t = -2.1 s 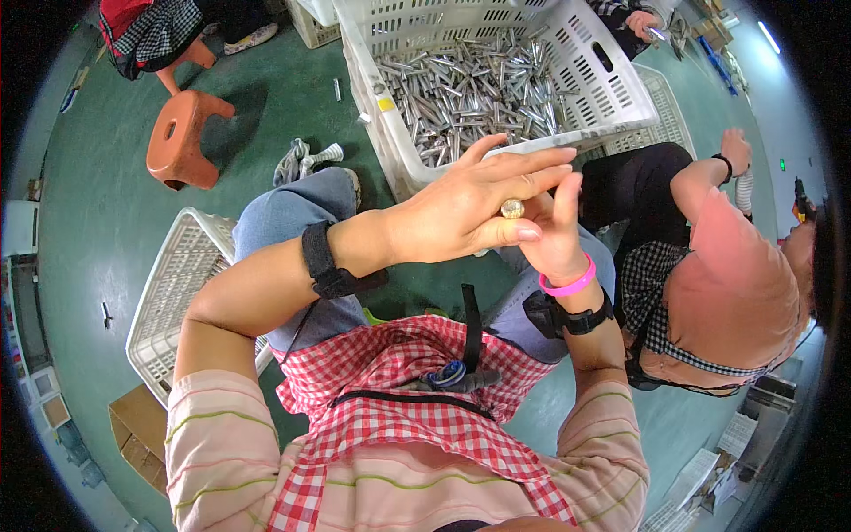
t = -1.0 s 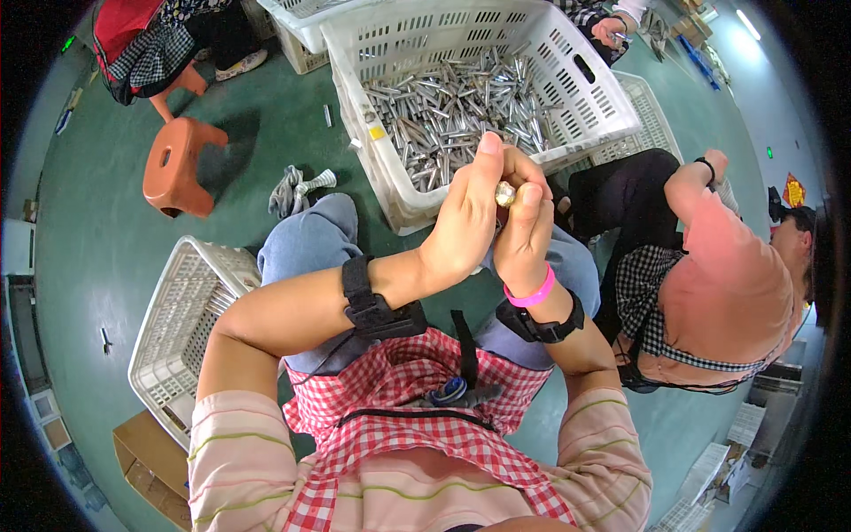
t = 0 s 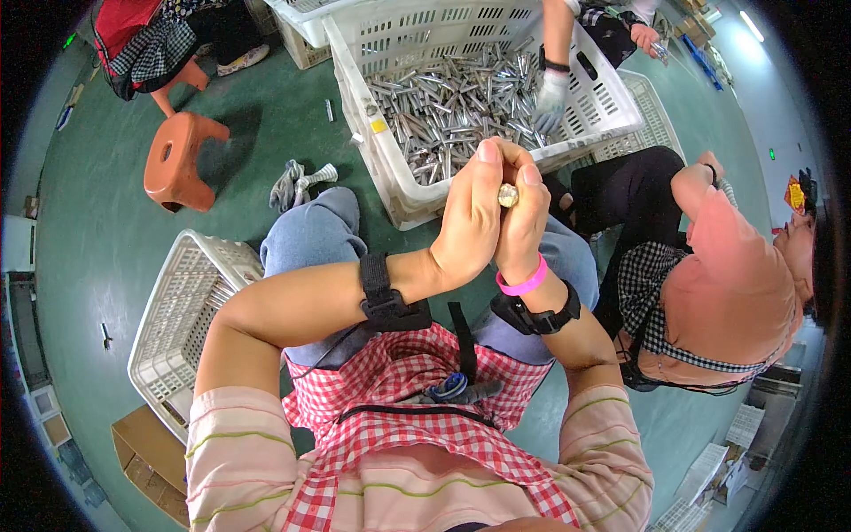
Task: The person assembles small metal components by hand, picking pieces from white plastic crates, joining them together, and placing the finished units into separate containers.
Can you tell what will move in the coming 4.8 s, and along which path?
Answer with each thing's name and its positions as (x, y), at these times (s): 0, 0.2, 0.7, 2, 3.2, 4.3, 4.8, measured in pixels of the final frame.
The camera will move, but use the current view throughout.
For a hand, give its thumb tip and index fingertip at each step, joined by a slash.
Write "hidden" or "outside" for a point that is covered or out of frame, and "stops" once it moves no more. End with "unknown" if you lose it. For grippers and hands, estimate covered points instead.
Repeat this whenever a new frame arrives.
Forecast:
metal sleeve anchor bolt: (508, 196) (505, 193) (503, 183) (522, 190) (527, 174) (522, 224) (520, 222)
left hand: (491, 139)/(527, 170) (487, 139)/(525, 170) (486, 135)/(522, 161) (536, 203)/(547, 174) (522, 198)/(540, 149) (508, 233)/(523, 213) (506, 229)/(523, 210)
right hand: (529, 162)/(482, 151) (532, 159)/(479, 147) (531, 157)/(477, 144) (564, 162)/(491, 162) (544, 153)/(509, 145) (539, 191)/(515, 195) (539, 191)/(520, 196)

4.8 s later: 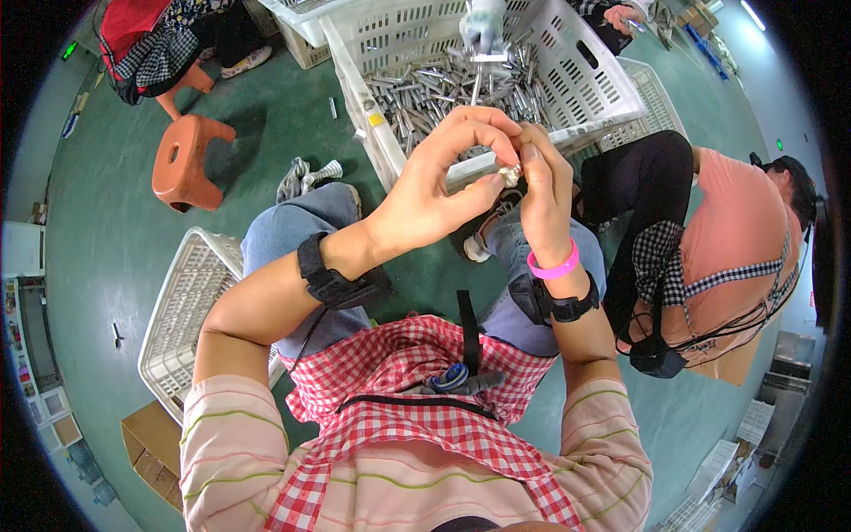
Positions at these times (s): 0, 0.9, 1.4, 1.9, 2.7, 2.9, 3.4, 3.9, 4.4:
metal sleeve anchor bolt: (509, 176) (524, 169) (534, 172) outside hidden hidden hidden hidden hidden
left hand: (494, 181)/(509, 160) (509, 176)/(522, 153) (508, 181)/(524, 155) (384, 5)/outside (238, 287)/(239, 287) (243, 284)/(243, 285) (132, 209)/(144, 206) (345, 8)/(415, 25) (347, 27)/(377, 12)
right hand: (526, 143)/(509, 153) (531, 138)/(504, 147) (527, 146)/(497, 145) (496, 117)/(477, 111) (488, 110)/(469, 123) (496, 115)/(478, 129) (527, 94)/(526, 140) (483, 75)/(478, 69) (467, 152)/(451, 140)

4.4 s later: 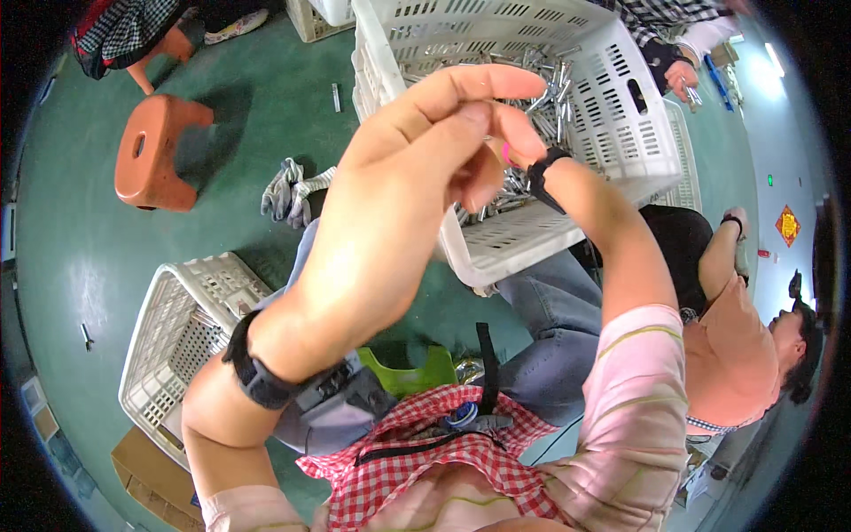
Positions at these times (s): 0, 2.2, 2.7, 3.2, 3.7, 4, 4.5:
bunch of metal anchor bolts: hidden (572, 213) (613, 226) (541, 119) (562, 188) (567, 205) (570, 164)
hex bolt with metal sleeve: hidden (611, 250) (627, 281) (612, 241) (575, 240) stops
left hand: (487, 107)/(533, 80) (590, 196)/(570, 221) (597, 168)/(620, 232) (549, 104)/(567, 109) (570, 209)/(561, 183) (570, 227)/(551, 231) (572, 178)/(575, 188)
right hand: (488, 176)/(470, 154) (648, 178)/(611, 191) (688, 209)/(671, 230) (653, 192)/(621, 199) (596, 189)/(567, 188) (608, 177)/(566, 182) (602, 209)/(595, 189)

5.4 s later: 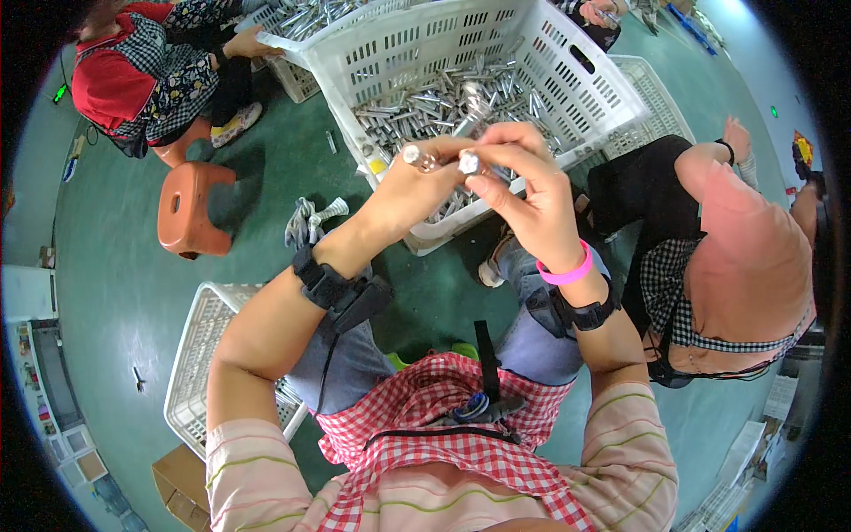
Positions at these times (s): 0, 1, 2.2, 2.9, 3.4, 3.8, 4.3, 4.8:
bunch of metal anchor bolts: (439, 140) (438, 114) (446, 117) (464, 141) (458, 132) (445, 121) (439, 118) (473, 137)
hex bolt with metal sleeve: (469, 164) (497, 173) (516, 193) (515, 199) (514, 188) (504, 186) (502, 186) (522, 170)
left hand: (476, 162)/(487, 149) (478, 174)/(473, 147) (498, 196)/(486, 157) (497, 213)/(506, 184) (497, 200)/(495, 182) (482, 185)/(476, 171) (489, 176)/(480, 166) (498, 189)/(507, 154)
right hand: (477, 180)/(475, 153) (519, 166)/(481, 184) (550, 150)/(501, 216) (529, 157)/(489, 205) (540, 171)/(497, 223) (527, 157)/(504, 225) (531, 147)/(497, 214) (539, 137)/(514, 205)

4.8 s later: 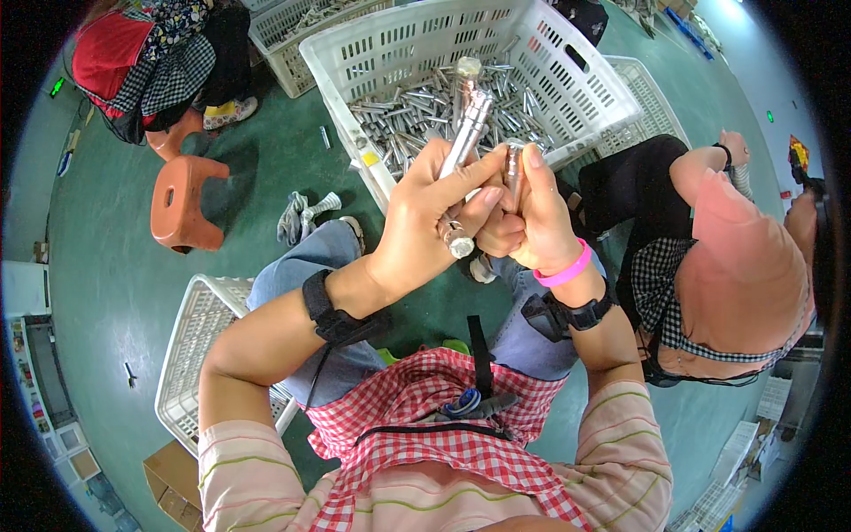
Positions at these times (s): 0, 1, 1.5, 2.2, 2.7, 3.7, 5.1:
bunch of metal anchor bolts: (465, 136) (438, 123) (466, 147) (472, 130) (477, 131) (474, 141) (465, 151)
hex bolt with metal sleeve: (513, 169) (487, 183) (493, 200) (497, 185) (492, 187) (502, 206) (500, 201)
left hand: (489, 187)/(499, 152) (491, 206)/(474, 176) (490, 233)/(506, 190) (488, 197)/(500, 170) (488, 201)/(504, 175) (492, 223)/(498, 184) (482, 212)/(500, 185)
right hand: (531, 136)/(505, 203) (513, 171)/(481, 228) (515, 171)/(472, 227) (528, 169)/(495, 230) (509, 188)/(497, 233) (529, 181)/(502, 250) (507, 211)/(482, 179)

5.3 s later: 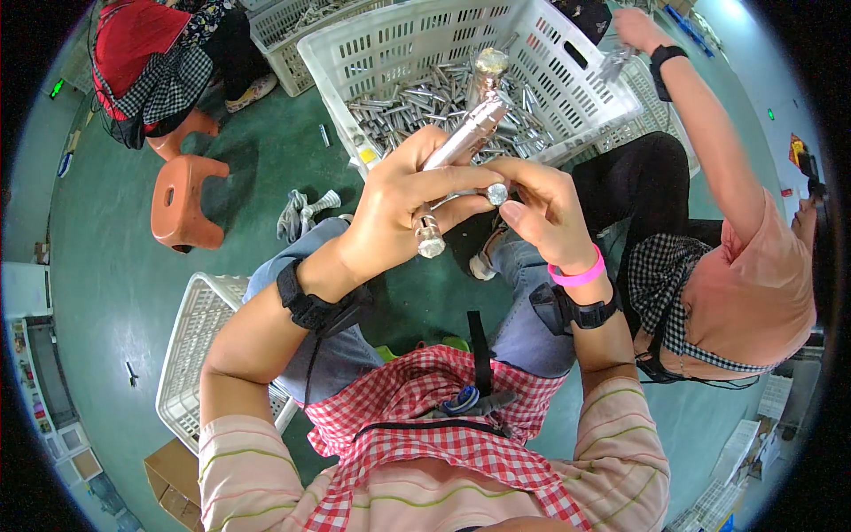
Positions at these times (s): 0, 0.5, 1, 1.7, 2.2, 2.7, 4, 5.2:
left hand: (479, 204)/(497, 175) (477, 205)/(494, 176) (477, 204)/(487, 173) (467, 203)/(486, 169) (454, 211)/(482, 175) (458, 211)/(483, 174) (470, 194)/(490, 165) (468, 207)/(489, 179)
right hand: (504, 205)/(479, 171) (497, 201)/(477, 172) (495, 191)/(469, 175) (487, 201)/(471, 162) (485, 201)/(475, 163) (485, 204)/(475, 167) (490, 199)/(471, 155) (497, 202)/(475, 167)

